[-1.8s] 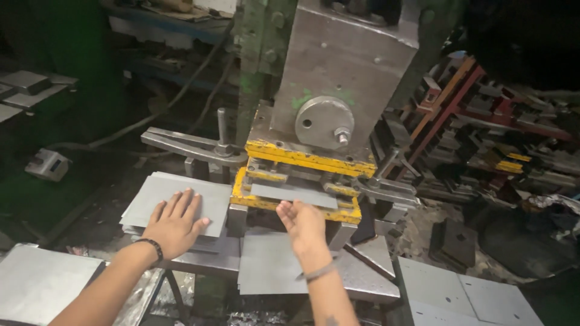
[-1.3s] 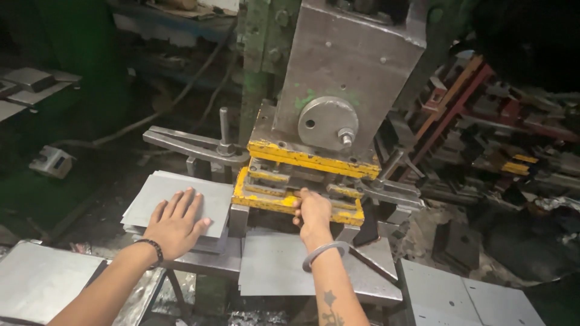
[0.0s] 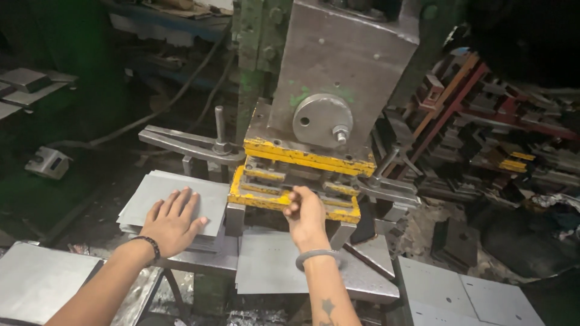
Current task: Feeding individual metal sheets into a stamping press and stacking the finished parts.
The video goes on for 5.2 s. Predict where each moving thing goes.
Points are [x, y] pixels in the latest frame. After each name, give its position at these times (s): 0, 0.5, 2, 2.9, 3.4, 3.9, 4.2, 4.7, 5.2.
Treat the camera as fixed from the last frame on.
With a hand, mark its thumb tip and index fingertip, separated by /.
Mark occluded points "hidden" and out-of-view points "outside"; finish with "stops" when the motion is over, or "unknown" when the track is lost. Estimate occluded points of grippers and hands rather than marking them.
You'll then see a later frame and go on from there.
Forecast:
grey metal sheet: [295, 190] [295, 187] [279, 268] stops
grey metal sheet: [175, 203] [175, 203] [190, 213] [294, 220] [302, 193] [300, 191] [300, 189] [299, 189] [302, 200]
left hand: [202, 221]/[193, 194] [203, 223]/[194, 196] [197, 155]/[191, 155] [243, 216]/[244, 215] [225, 211]/[227, 210] [231, 243]/[214, 200] [225, 248]/[214, 199] stops

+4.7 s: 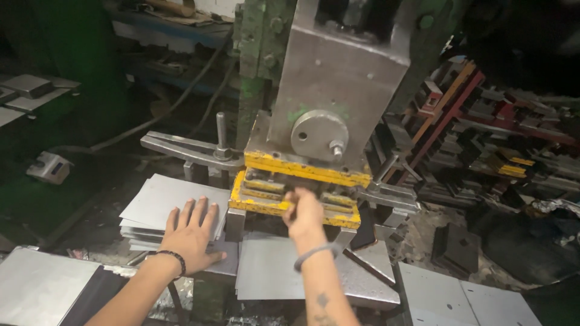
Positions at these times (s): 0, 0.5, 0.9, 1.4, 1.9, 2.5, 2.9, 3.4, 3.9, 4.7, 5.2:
grey metal sheet: [296, 194] [299, 204] [284, 268] [270, 274] [270, 274] [270, 274] [270, 274] [270, 274] [270, 274] hidden hidden
grey metal sheet: [175, 204] [175, 204] [175, 204] [215, 242] [299, 218] [294, 212] [293, 208] [297, 197] [298, 196] [290, 254] [282, 268]
grey metal sheet: hidden hidden hidden hidden [176, 209] [176, 209] [176, 209] [176, 209] [176, 209] [176, 209] [165, 214]
left hand: [222, 258]/[212, 205] [222, 255]/[212, 205] [207, 244]/[209, 210] [213, 187]/[211, 188] [258, 232]/[259, 228] [244, 218]/[249, 217] [209, 209]/[204, 201] [216, 238]/[204, 206] [216, 236]/[203, 204] [216, 241]/[201, 206] [196, 233]/[210, 209]
right hand: [301, 190]/[297, 190] [301, 217]/[297, 221] [287, 293]/[278, 306] [250, 302]/[245, 314] [298, 246]/[291, 246] [293, 228]/[286, 231] [291, 212]/[285, 217] [299, 193]/[294, 198] [299, 193]/[292, 201] [294, 280]/[296, 268] [268, 288]/[260, 296]

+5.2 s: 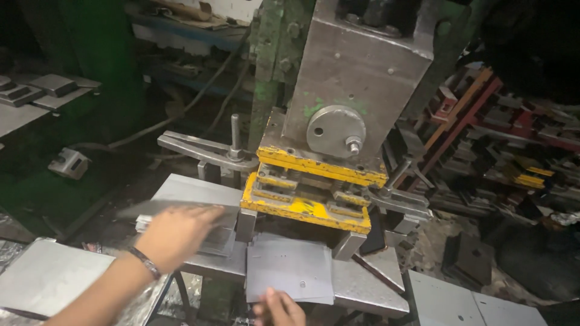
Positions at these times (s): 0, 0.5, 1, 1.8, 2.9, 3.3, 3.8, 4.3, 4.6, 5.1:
grey metal sheet: [177, 212] [223, 279] [304, 209] [305, 198] [305, 197] [303, 209] [291, 273] [279, 272] stops
grey metal sheet: [195, 192] [195, 192] [195, 192] [195, 192] [195, 192] [195, 192] [194, 215] [256, 262] [302, 222] [306, 199]
left hand: [206, 231]/[220, 209] [220, 249]/[235, 232] [205, 253]/[204, 207] [201, 261]/[201, 208] [201, 264]/[201, 209] [201, 262]/[200, 210] [192, 220]/[186, 207] [216, 201]/[210, 207] [213, 243]/[197, 205] [212, 260]/[196, 206]
right hand: [274, 290]/[265, 298] [256, 279]/[256, 267] [325, 220]/[324, 219] [307, 197]/[307, 197] [311, 188]/[311, 190] [306, 221]/[305, 228] [291, 298]/[284, 310] [273, 275]/[271, 264] [314, 234]/[312, 234] [301, 197]/[297, 200]

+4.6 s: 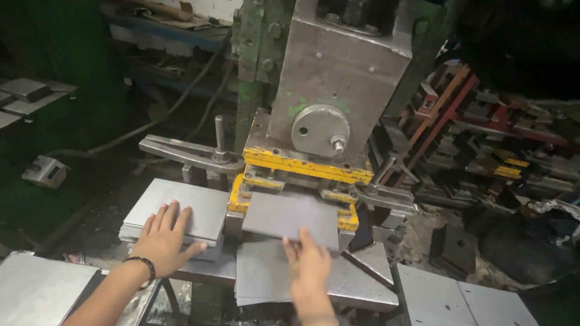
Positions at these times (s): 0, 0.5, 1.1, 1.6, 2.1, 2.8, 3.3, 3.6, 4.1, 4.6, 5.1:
grey metal sheet: [291, 220] [294, 197] [295, 197] [295, 197] [293, 196] [283, 270] stops
grey metal sheet: [176, 207] [176, 207] [176, 207] [176, 207] [176, 207] [176, 207] [182, 211] [179, 219] [216, 265] [293, 221] [293, 197]
left hand: [204, 246]/[185, 208] [203, 263]/[185, 209] [202, 265]/[184, 210] [201, 264]/[184, 210] [202, 266]/[184, 210] [183, 247]/[186, 215] [174, 220]/[174, 214] [173, 246]/[176, 235] [226, 229]/[213, 232] [205, 266]/[196, 212] [200, 270]/[197, 211]
right hand: [305, 232]/[303, 232] [291, 196]/[287, 199] [296, 197]/[293, 201] [296, 197]/[290, 202] [300, 191]/[297, 193] [290, 298]/[284, 309] [270, 300]/[263, 317] [269, 308]/[264, 324] [240, 298]/[240, 277] [307, 231]/[304, 228] [293, 199]/[290, 202]

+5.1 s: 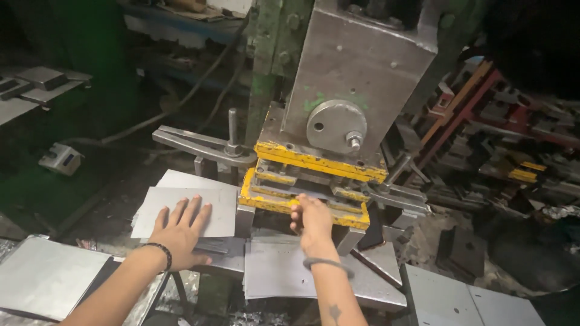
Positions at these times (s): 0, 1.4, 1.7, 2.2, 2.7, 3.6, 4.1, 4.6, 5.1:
grey metal sheet: [305, 195] [304, 193] [304, 202] [287, 263] [276, 268] stops
grey metal sheet: [185, 212] [185, 212] [185, 212] [209, 212] [274, 282] [323, 204] [323, 200] [322, 199] [315, 197]
left hand: [208, 264]/[207, 204] [209, 263]/[205, 206] [212, 254]/[204, 206] [201, 204]/[194, 193] [264, 222]/[245, 224] [224, 253]/[211, 200] stops
right hand: [303, 196]/[299, 199] [307, 188]/[302, 191] [307, 214]/[304, 218] [292, 285]/[284, 307] [260, 284]/[247, 288] [304, 201]/[299, 205] [308, 192]/[303, 196] [310, 193]/[300, 199] [307, 186]/[306, 186]

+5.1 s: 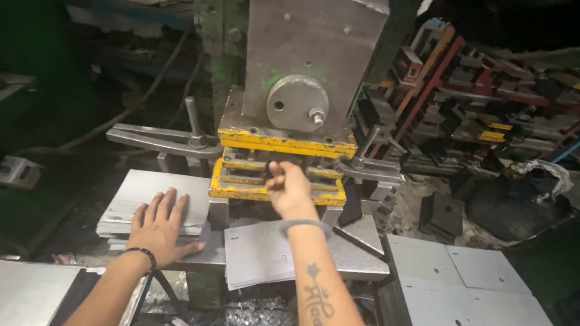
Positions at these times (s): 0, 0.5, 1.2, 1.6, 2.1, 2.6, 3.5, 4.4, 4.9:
grey metal sheet: [279, 176] [275, 216] [251, 259] [251, 259] [251, 259] [251, 259] [251, 259] [251, 259] hidden
grey metal sheet: [156, 197] [156, 197] [178, 250] [263, 235] [275, 187] [276, 179] [280, 178] [284, 192] [280, 252]
left hand: [202, 248]/[182, 196] [200, 245]/[183, 195] [197, 197]/[186, 195] [202, 213]/[193, 191] [185, 262]/[177, 199] [186, 265]/[178, 201] [186, 261]/[178, 200] [188, 259]/[178, 200] [162, 242]/[170, 212]
right hand: [282, 168]/[281, 169] [281, 251]/[277, 257] [249, 282]/[240, 277] [274, 258]/[271, 251] [287, 193]/[283, 197] [276, 183]/[271, 187] [281, 177]/[277, 183] [286, 205]/[283, 211] [281, 289]/[273, 307]

